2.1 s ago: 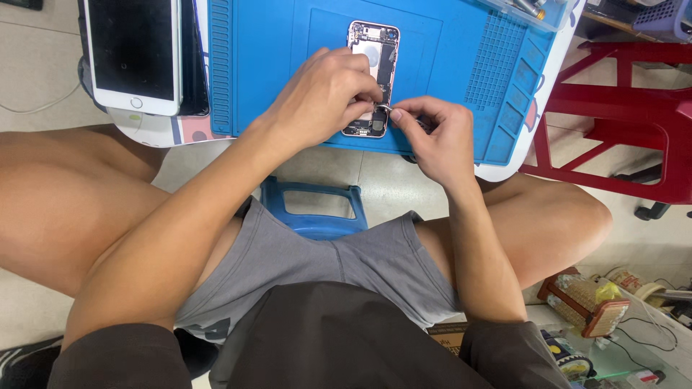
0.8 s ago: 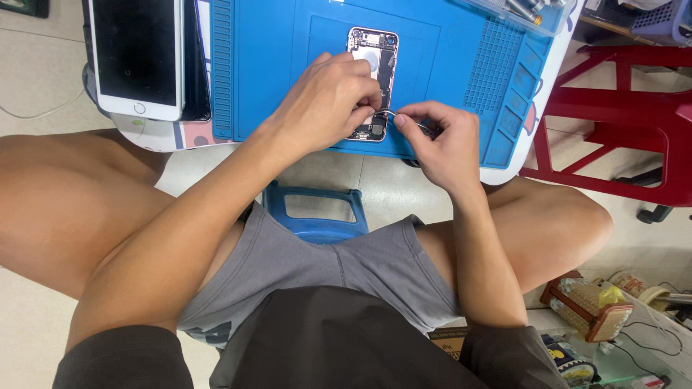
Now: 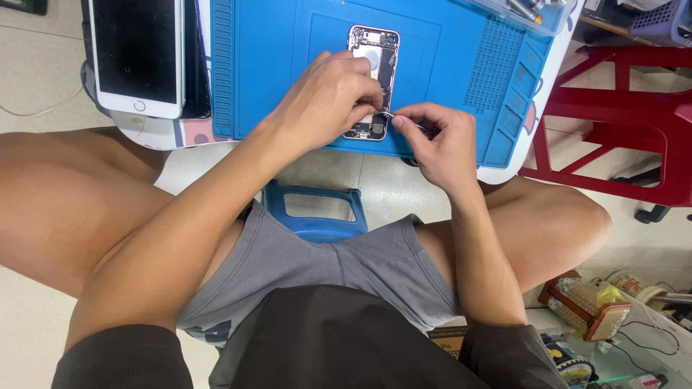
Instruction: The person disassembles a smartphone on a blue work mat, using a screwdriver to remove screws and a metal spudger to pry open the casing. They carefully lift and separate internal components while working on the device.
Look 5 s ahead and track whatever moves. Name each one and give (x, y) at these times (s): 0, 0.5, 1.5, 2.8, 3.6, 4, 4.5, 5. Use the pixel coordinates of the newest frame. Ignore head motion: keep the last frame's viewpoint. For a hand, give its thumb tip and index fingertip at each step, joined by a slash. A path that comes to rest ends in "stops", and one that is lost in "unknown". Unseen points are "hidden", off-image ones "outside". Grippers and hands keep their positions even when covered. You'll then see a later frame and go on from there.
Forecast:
left hand: (370, 107)/(374, 107) (364, 98)/(370, 106) (373, 99)/(375, 103) (372, 102)/(375, 103) (372, 97)/(373, 101) (369, 95)/(373, 95) (356, 128)/(358, 123) (362, 145)/(367, 118)

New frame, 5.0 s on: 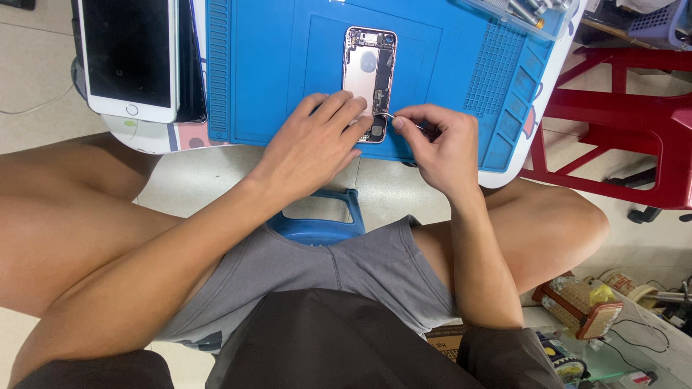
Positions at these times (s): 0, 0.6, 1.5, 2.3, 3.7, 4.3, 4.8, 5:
curved metal tweezers: (416, 125) (414, 121) (417, 120) (418, 119) (448, 88) (442, 93) (410, 108) (410, 108)
right hand: (398, 118)/(393, 117) (395, 115)/(390, 114) (399, 111)/(392, 109) (398, 110)/(393, 109) (443, 86)/(428, 69) (433, 88)/(424, 86) (404, 106)/(395, 102) (405, 106)/(395, 104)

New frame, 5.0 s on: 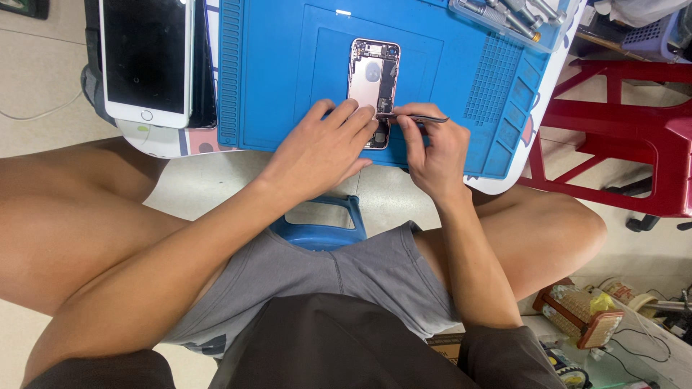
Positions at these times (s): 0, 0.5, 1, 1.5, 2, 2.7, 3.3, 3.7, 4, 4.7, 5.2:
curved metal tweezers: (413, 117) (413, 117) (412, 116) (413, 117) (412, 116) (415, 118) (409, 121) (449, 109) (463, 104) (454, 104) (426, 125)
left hand: (371, 162)/(371, 125) (371, 161)/(372, 125) (371, 162)/(371, 124) (371, 162)/(371, 124) (371, 161)/(372, 124) (372, 161)/(371, 125) (372, 161)/(372, 123) (372, 154)/(370, 124) (373, 139)/(372, 123) stops
right hand: (408, 115)/(398, 113) (406, 115)/(398, 112) (405, 115)/(397, 113) (406, 113)/(397, 112) (405, 115)/(396, 114) (406, 114)/(397, 114) (402, 118)/(394, 117) (439, 104)/(424, 107) (457, 99)/(441, 104) (449, 105)/(435, 88) (411, 115)/(405, 114)

